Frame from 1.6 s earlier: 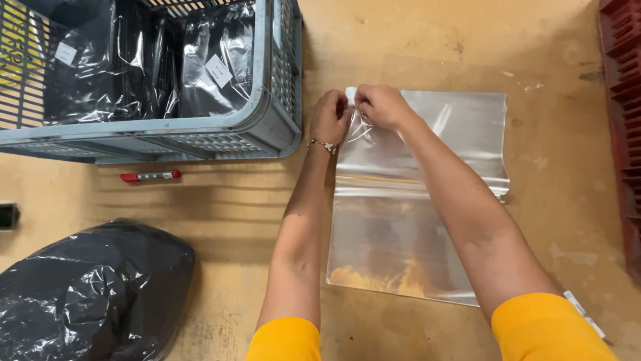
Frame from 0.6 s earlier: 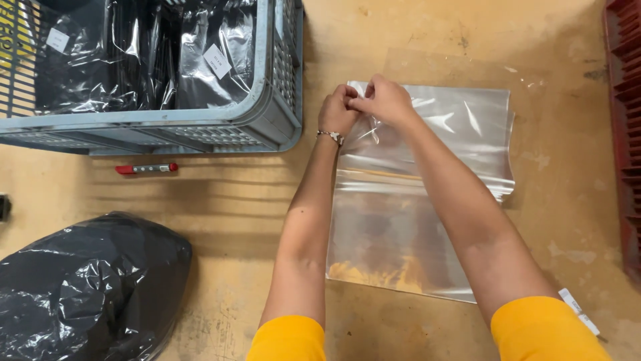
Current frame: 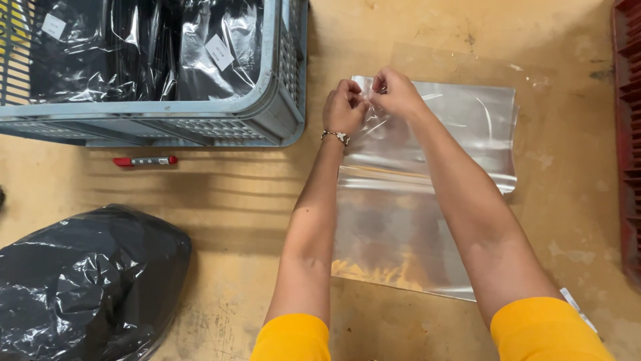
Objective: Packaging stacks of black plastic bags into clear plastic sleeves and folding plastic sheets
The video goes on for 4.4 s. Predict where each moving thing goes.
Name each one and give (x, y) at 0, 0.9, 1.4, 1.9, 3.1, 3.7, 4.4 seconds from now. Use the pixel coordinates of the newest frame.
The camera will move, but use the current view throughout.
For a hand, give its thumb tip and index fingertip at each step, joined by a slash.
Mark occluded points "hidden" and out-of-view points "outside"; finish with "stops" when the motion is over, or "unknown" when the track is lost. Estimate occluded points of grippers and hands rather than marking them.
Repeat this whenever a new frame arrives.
clear plastic sleeve: (426, 180) (425, 181) (425, 184) (427, 183) (487, 343) outside outside
left hand: (366, 105)/(358, 92) (368, 108)/(361, 92) (365, 108)/(355, 102) (361, 102)/(351, 103) (336, 314)/(339, 315) (264, 332)/(271, 338) (318, 351)/(300, 336)
right hand: (371, 97)/(374, 89) (362, 110)/(373, 100) (379, 104)/(375, 95) (383, 100)/(380, 90) (316, 264)/(327, 246) (349, 314)/(348, 302) (563, 326)/(588, 319)

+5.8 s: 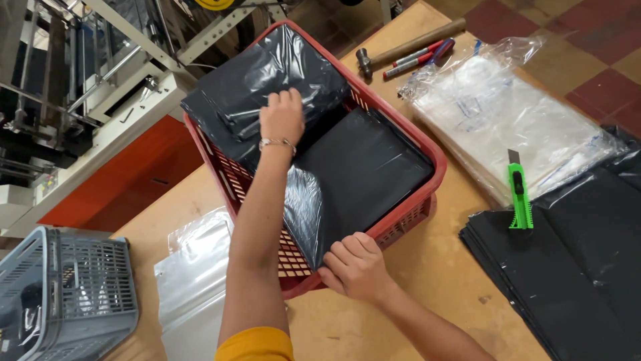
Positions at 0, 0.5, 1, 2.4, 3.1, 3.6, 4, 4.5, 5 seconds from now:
stack of folded black bags: (265, 92) (264, 92) (238, 76) outside outside outside stops
stack of folded black bags: hidden hidden hidden hidden hidden (362, 322) outside outside outside
left hand: (299, 113)/(291, 94) (273, 103)/(275, 97) (227, 106)/(204, 87) outside outside outside outside outside outside
right hand: (320, 262)/(335, 264) (319, 263)/(329, 261) (317, 269)/(323, 260) outside outside outside outside outside outside

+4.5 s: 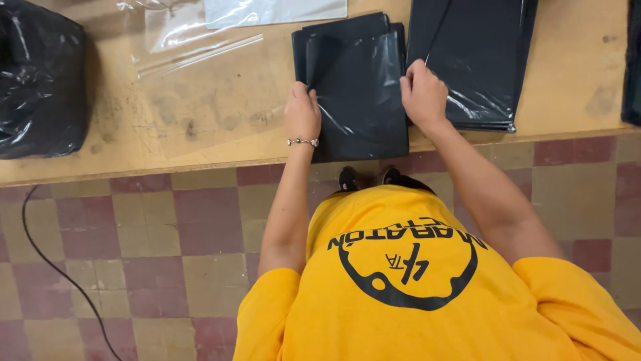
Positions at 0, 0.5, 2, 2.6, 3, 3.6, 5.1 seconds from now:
stack of folded black bags: (471, 58) (471, 58) (466, 49) (461, 55) (492, 40) (492, 40) (468, 42)
stack of folded black bags: (353, 88) (347, 85) (328, 89) (328, 89) (328, 89) hidden hidden
stack of folded black bags: hidden hidden hidden (493, 33) (450, 45) (351, 84) (358, 80)
left hand: (314, 91)/(306, 90) (331, 112)/(331, 92) (420, 113)/(415, 105) (423, 96)/(423, 100) (381, 106)/(377, 107) (308, 148)/(307, 146) (363, 116)/(355, 99)
right hand: (401, 79)/(410, 77) (336, 145)/(336, 107) (523, 105)/(525, 112) (517, 54)/(514, 67) (475, 54)/(483, 34) (386, 97)/(397, 83) (491, 78)/(501, 74)

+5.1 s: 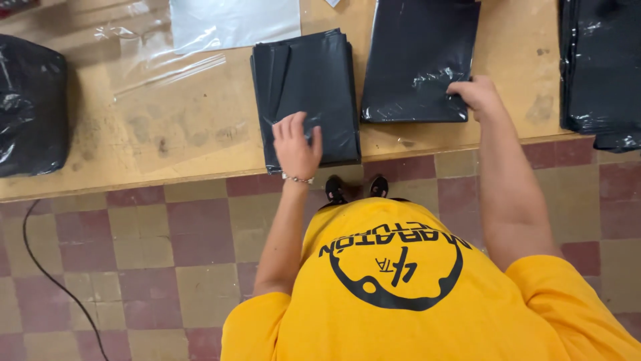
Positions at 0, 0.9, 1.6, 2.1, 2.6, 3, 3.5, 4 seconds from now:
stack of folded black bags: (421, 58) (312, 94) (305, 98) (305, 98) (305, 98) hidden hidden hidden
stack of folded black bags: hidden hidden outside outside outside (283, 73) (309, 91) (303, 100)
left hand: (313, 131)/(303, 115) (278, 157)/(275, 156) (273, 158)/(263, 165) (287, 132)/(275, 129) (275, 19)/outside (231, 40)/(260, 55) (283, 73)/(266, 64) (272, 96)/(254, 77)
right hand: (439, 91)/(450, 86) (348, 122)/(355, 113) outside outside unknown

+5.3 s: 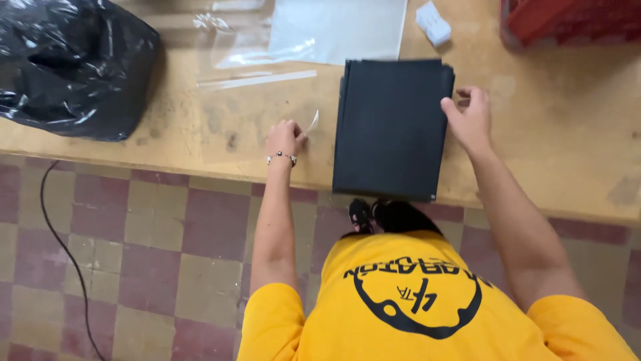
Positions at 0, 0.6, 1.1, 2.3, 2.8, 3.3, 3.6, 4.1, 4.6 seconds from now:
clear plastic sleeve: (258, 90) (282, 73) (373, 44) (379, 80) (378, 80) (381, 79) (373, 78) (406, 55) (411, 15)
left hand: (306, 137)/(298, 136) (328, 100)/(320, 90) (367, 115)/(366, 116) (370, 132)/(362, 129) (378, 133)/(366, 128) (354, 112)/(355, 114) (319, 106)/(316, 106) (323, 51)/(320, 53) (330, 57)/(336, 49)
right hand: (443, 100)/(460, 91) (333, 64)/(336, 68) (400, 125)/(396, 94) (397, 130)/(411, 127) (400, 129)/(404, 123) (405, 137)/(412, 127) (442, 109)/(450, 107) (492, 17)/(508, 24) (459, 52)/(453, 49)

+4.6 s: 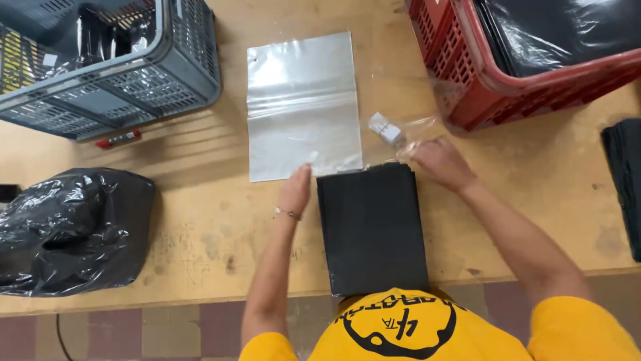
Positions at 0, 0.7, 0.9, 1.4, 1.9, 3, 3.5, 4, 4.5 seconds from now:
clear plastic sleeve: (366, 125) (348, 130) (347, 129) (351, 129) (358, 131) (361, 130) (367, 135) (365, 143) (360, 151)
left hand: (305, 175)/(308, 168) (315, 182)/(313, 185) (315, 184)/(315, 189) (323, 186)/(327, 187) (323, 191)/(325, 190) (336, 182)/(320, 187) (333, 190)/(323, 196) (315, 199)/(313, 194) (322, 223)/(326, 214)
right hand: (413, 155)/(407, 153) (401, 167)/(390, 155) (397, 165)/(389, 156) (395, 163)/(394, 163) (391, 176)/(385, 174) (400, 172)/(417, 174) (411, 163)/(423, 182) (419, 187)/(403, 179) (416, 206)/(413, 207)

